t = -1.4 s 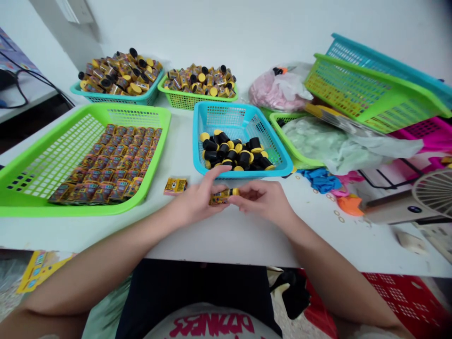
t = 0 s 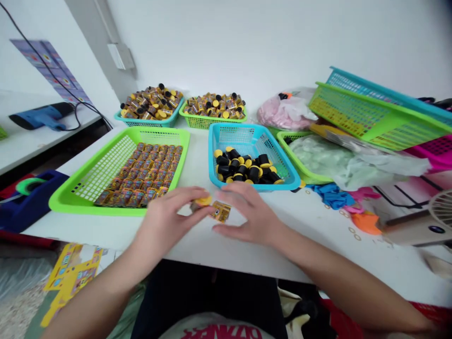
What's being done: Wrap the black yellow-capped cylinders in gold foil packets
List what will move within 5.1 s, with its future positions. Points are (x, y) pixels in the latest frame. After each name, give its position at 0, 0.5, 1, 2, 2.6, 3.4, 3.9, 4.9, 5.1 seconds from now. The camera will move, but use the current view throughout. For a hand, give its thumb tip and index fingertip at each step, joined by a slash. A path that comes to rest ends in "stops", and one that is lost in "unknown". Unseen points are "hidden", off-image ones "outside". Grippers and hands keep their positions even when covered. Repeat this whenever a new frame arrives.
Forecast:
black yellow-capped cylinder: (202, 202) (107, 187) hidden hidden hidden hidden hidden hidden hidden
gold foil packet: (198, 207) (108, 194) hidden hidden hidden hidden hidden hidden hidden
black yellow-capped cylinder: hidden hidden (265, 171) (266, 176) (255, 190) (243, 205) (235, 196) (211, 198) (149, 182)
gold foil packet: (220, 211) (220, 211) (220, 211) (230, 209) (241, 200) (231, 209) (230, 200) (207, 201) (147, 189)
left hand: (207, 206)/(204, 196) (130, 186)/(123, 187) (123, 184)/(116, 174) (223, 208)/(235, 207) (236, 203)/(238, 173) (236, 216)/(245, 180) (240, 207)/(218, 162) (219, 201)/(219, 187) (160, 186)/(154, 178)
right hand: (221, 209)/(219, 189) (233, 176)/(233, 170) (261, 172)/(261, 165) (263, 182)/(267, 165) (259, 183)/(253, 178) (249, 214)/(241, 198) (239, 205)/(238, 189) (236, 197)/(238, 173) (248, 171)/(247, 161)

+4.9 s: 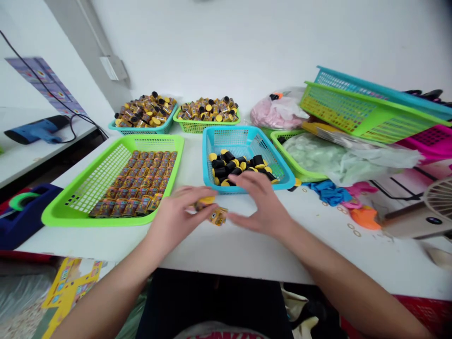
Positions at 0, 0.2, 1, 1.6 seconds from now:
black yellow-capped cylinder: (205, 202) (141, 191) hidden hidden
gold foil packet: (201, 206) (139, 197) hidden hidden
left hand: (213, 205)/(213, 191) (152, 194)/(147, 186) (107, 182)/(100, 173) (214, 228)/(234, 225)
right hand: (230, 200)/(230, 176) (243, 173)/(241, 163) (262, 173)/(260, 164) (254, 183)/(254, 175)

